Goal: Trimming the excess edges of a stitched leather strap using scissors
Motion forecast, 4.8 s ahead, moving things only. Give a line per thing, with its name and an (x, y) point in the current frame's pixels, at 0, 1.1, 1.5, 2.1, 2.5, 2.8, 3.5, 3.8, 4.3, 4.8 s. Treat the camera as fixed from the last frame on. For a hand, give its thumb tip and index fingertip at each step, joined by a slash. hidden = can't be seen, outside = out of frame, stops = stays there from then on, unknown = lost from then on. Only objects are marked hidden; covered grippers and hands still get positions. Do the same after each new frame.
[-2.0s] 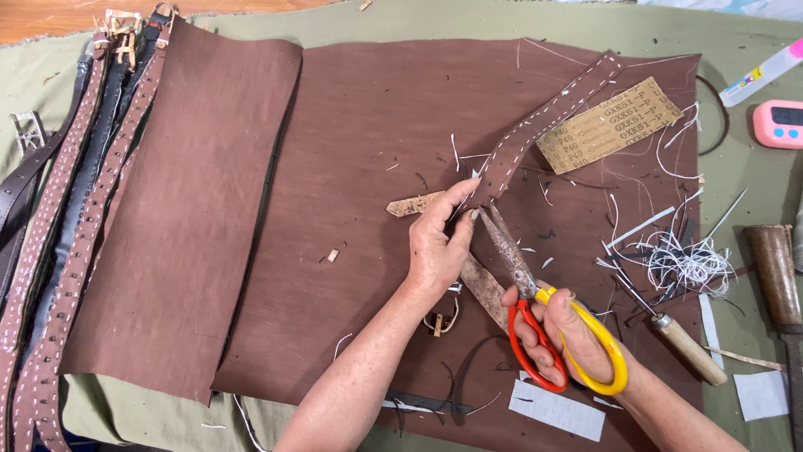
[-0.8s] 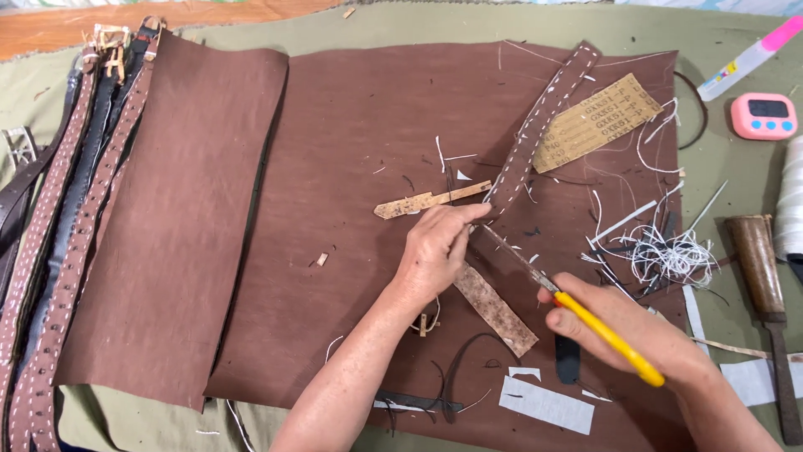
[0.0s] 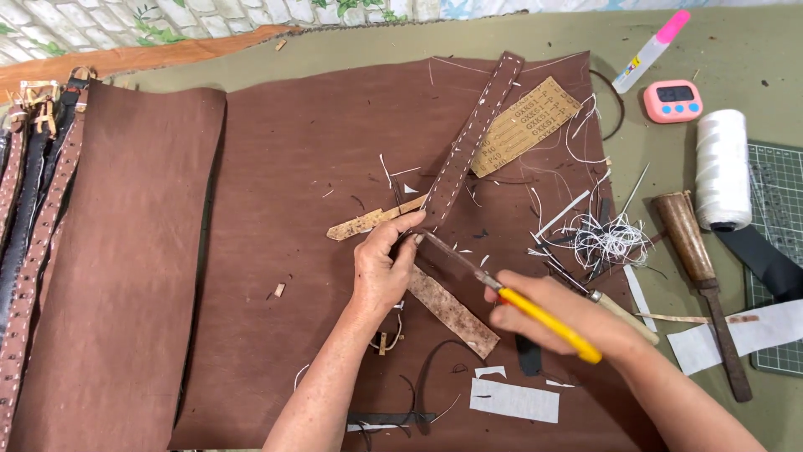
scissors with red and yellow handles: (497, 288) (498, 287) (497, 284) (499, 285) (497, 291) (494, 288) (496, 291) (490, 293) (482, 307) (485, 305)
right hand: (487, 301)/(497, 301) (482, 323)/(514, 300) (486, 304)/(502, 286) (485, 309)/(485, 308) (481, 321)/(493, 298) (480, 310)/(493, 274) (494, 303)/(481, 316) (494, 297)/(476, 314) (495, 303)/(463, 333) (498, 296)/(473, 328)

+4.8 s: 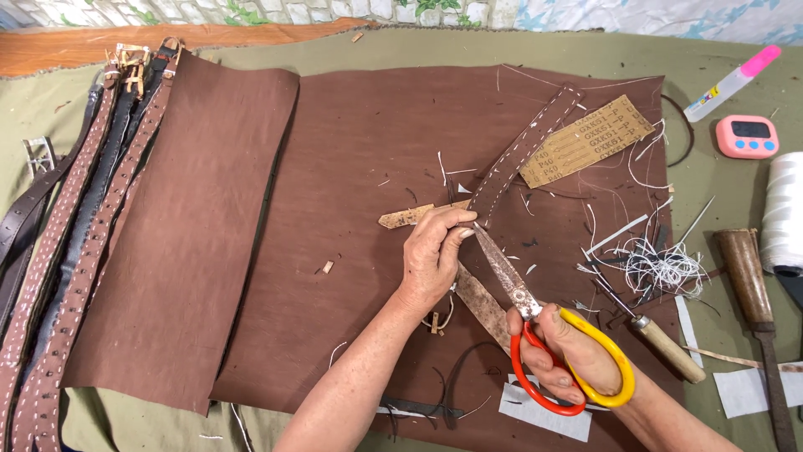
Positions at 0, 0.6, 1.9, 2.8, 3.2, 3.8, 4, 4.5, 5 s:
scissors with red and yellow handles: (529, 311) (538, 306) (543, 301) (549, 305) (558, 312) (549, 312) (550, 303) stops
left hand: (464, 226)/(470, 214) (468, 228)/(475, 215) (461, 220)/(472, 211) (473, 229)/(479, 218) (476, 239)/(484, 226) (473, 234)/(483, 224) (471, 232)/(480, 220) stops
right hand: (546, 303)/(514, 332) (530, 320)/(521, 329) (552, 312)/(518, 311) (535, 330)/(547, 322) (539, 342)/(580, 332) (527, 332)/(563, 325) (534, 321)/(541, 325) (555, 329)/(534, 314) (546, 327)/(538, 318)

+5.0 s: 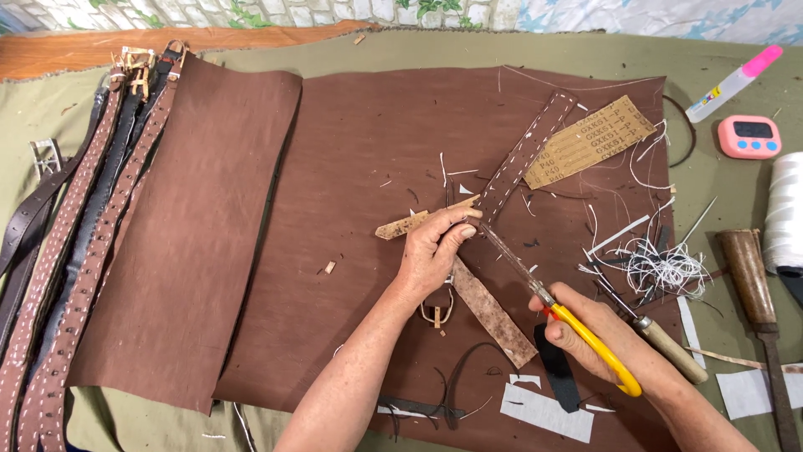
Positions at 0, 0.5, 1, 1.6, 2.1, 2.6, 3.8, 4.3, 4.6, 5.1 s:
right hand: (547, 327)/(539, 318) (547, 323)/(539, 317) (538, 338)/(577, 326) (559, 323)/(552, 328) (533, 341)/(574, 326) (526, 334)/(560, 321) (563, 309)/(530, 326) (550, 314)/(525, 331) (558, 312)/(526, 329) (550, 315)/(527, 328)

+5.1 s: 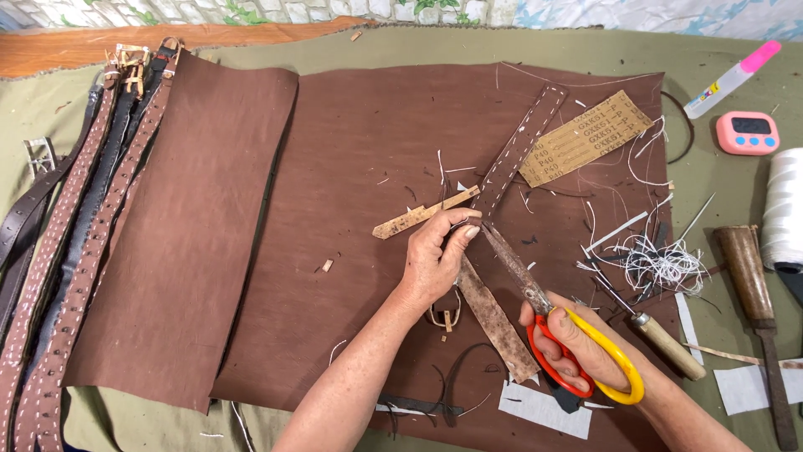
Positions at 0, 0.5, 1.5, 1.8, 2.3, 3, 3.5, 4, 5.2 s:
brown stitched leather strap with buckle: (478, 215) (466, 212) (468, 215) (472, 217) (472, 217) (455, 217) (447, 216) (472, 220) (483, 225)
right hand: (547, 312)/(524, 326) (525, 327)/(530, 324) (520, 317)/(526, 318) (531, 313)/(521, 327) (538, 323)/(513, 317) (513, 336)/(541, 329) (508, 325)/(536, 317) (540, 327)/(531, 337) (581, 304)/(532, 344)

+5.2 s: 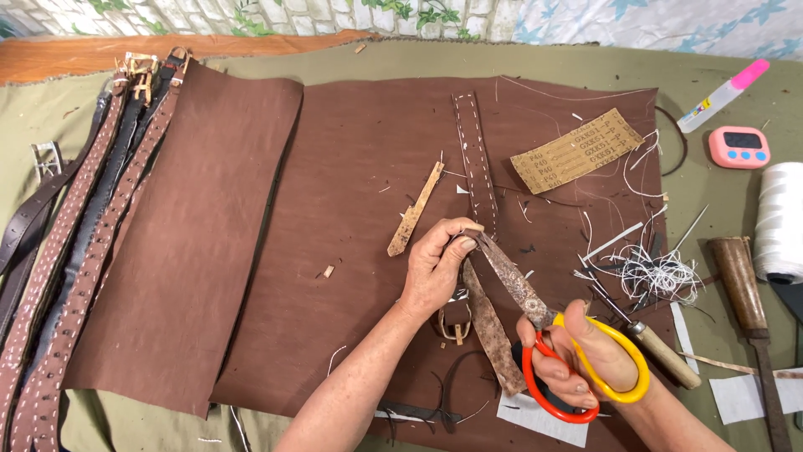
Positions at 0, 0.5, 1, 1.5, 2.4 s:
scissors with red and yellow handles: (541, 316) (538, 316) (540, 317) (602, 274) (622, 284)
left hand: (470, 237)/(478, 228) (469, 239)/(478, 228) (474, 241)/(484, 233) (474, 241)/(473, 215) (472, 256)/(470, 211)
right hand: (579, 309)/(530, 349) (573, 304)/(530, 345) (573, 303)/(531, 346) (599, 288)/(575, 288) (603, 298)/(596, 294)

